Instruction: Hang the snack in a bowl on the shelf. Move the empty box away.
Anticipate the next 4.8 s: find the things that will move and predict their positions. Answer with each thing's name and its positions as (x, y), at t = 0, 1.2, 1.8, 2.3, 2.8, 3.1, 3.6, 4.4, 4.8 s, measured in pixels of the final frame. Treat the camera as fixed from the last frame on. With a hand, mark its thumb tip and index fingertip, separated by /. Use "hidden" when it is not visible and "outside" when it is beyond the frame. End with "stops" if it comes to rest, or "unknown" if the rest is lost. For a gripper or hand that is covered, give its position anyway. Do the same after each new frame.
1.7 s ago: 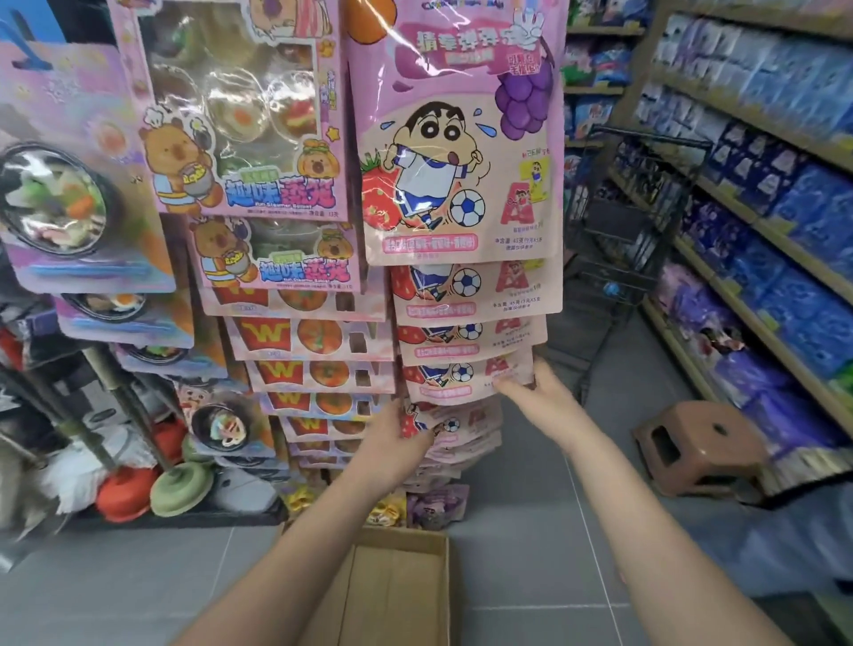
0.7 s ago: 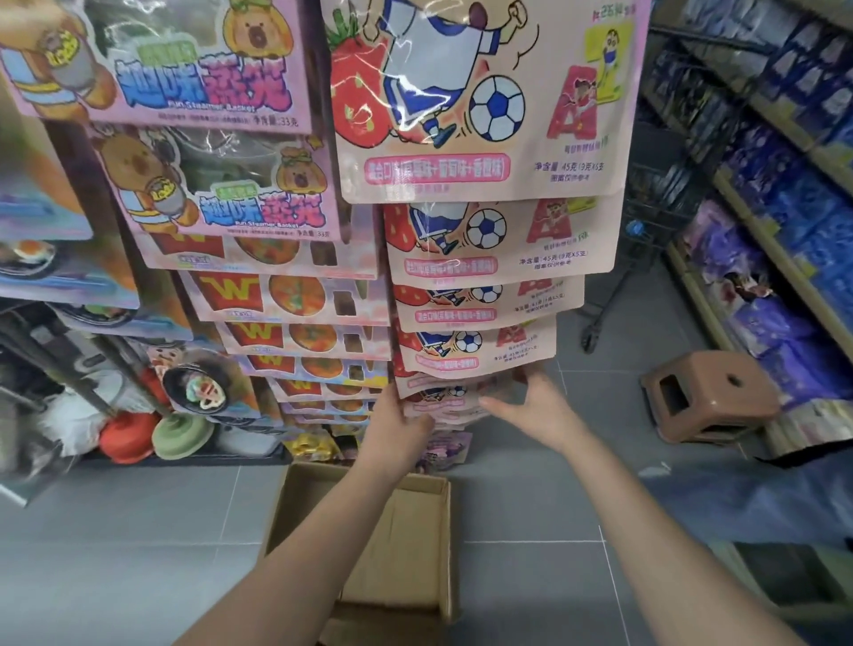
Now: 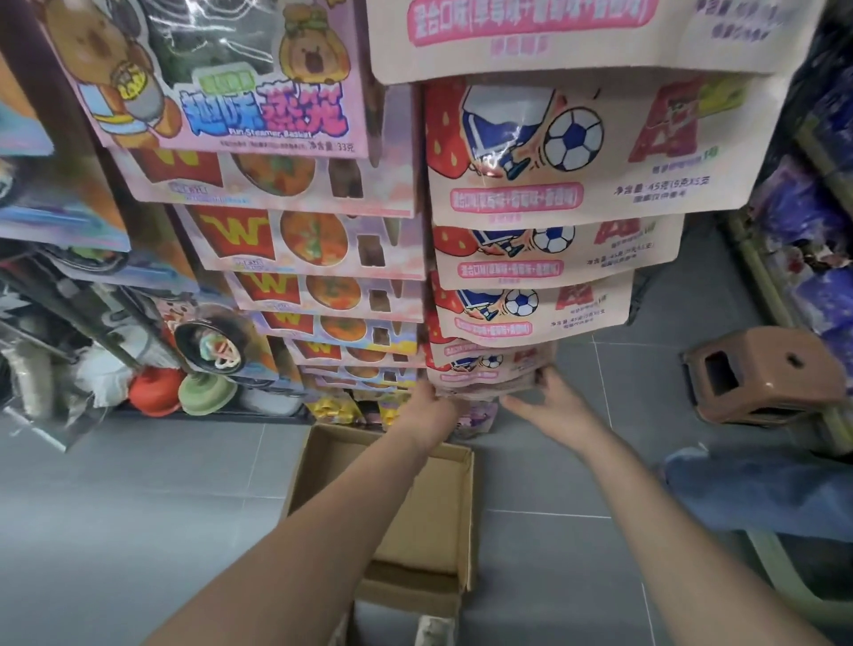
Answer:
empty brown cardboard box: (407, 522) (407, 522) (407, 522) (407, 522) (407, 522) (407, 522) (389, 502) (338, 544) (263, 600)
left hand: (474, 394)/(449, 372) (330, 399)/(313, 366) (347, 391)/(340, 369) (356, 400)/(347, 381) (344, 471)/(345, 431) (320, 510)/(323, 470) (293, 520)/(295, 481) (173, 586)/(176, 515) outside
right hand: (489, 397)/(518, 364) (396, 404)/(416, 374) (436, 409)/(449, 386) (465, 411)/(466, 403) (419, 479)/(431, 447) (437, 520)/(446, 493) (456, 560)/(469, 520) (455, 613)/(465, 543) outside/(422, 569)

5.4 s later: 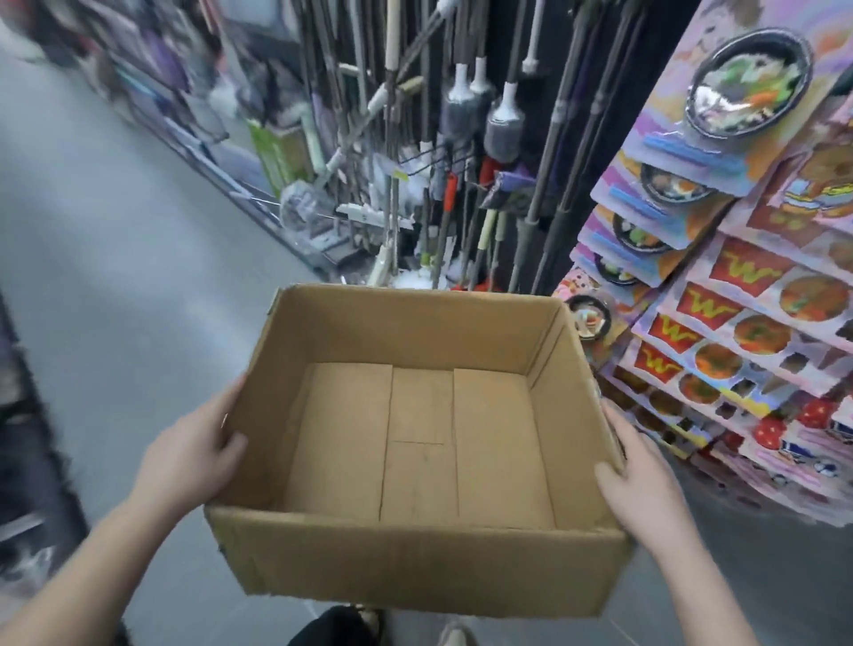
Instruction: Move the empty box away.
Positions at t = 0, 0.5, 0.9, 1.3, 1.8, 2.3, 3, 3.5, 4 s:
empty brown cardboard box: (421, 444) (207, 370) (65, 297) (43, 227) (24, 165) outside outside outside outside
left hand: (237, 436)/(248, 370) (27, 431)/(12, 365) outside outside outside outside outside outside outside
right hand: (601, 462)/(604, 396) (389, 334)/(380, 278) (251, 244)/(232, 202) (202, 186)/(183, 152) (149, 136)/(135, 115) (76, 111)/(66, 94) (46, 67)/(37, 53) (4, 50)/outside outside

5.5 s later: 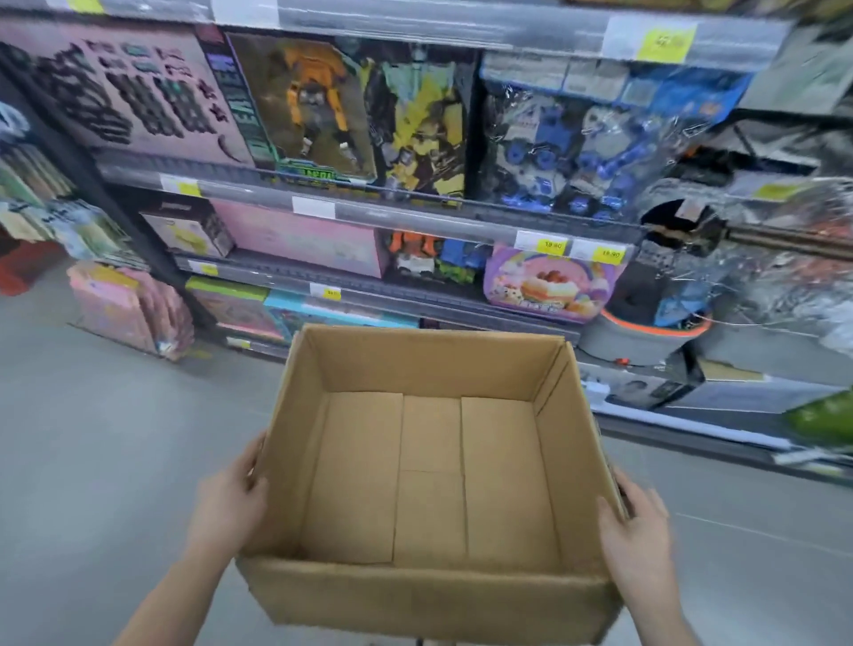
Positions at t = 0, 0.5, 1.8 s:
empty brown cardboard box: (429, 480) (445, 437) (444, 444)
left hand: (257, 480)/(269, 430) (320, 433)/(336, 401) (371, 447)/(377, 423)
right hand: (603, 505)/(606, 470) (573, 479)/(578, 455) (518, 481)/(518, 477)

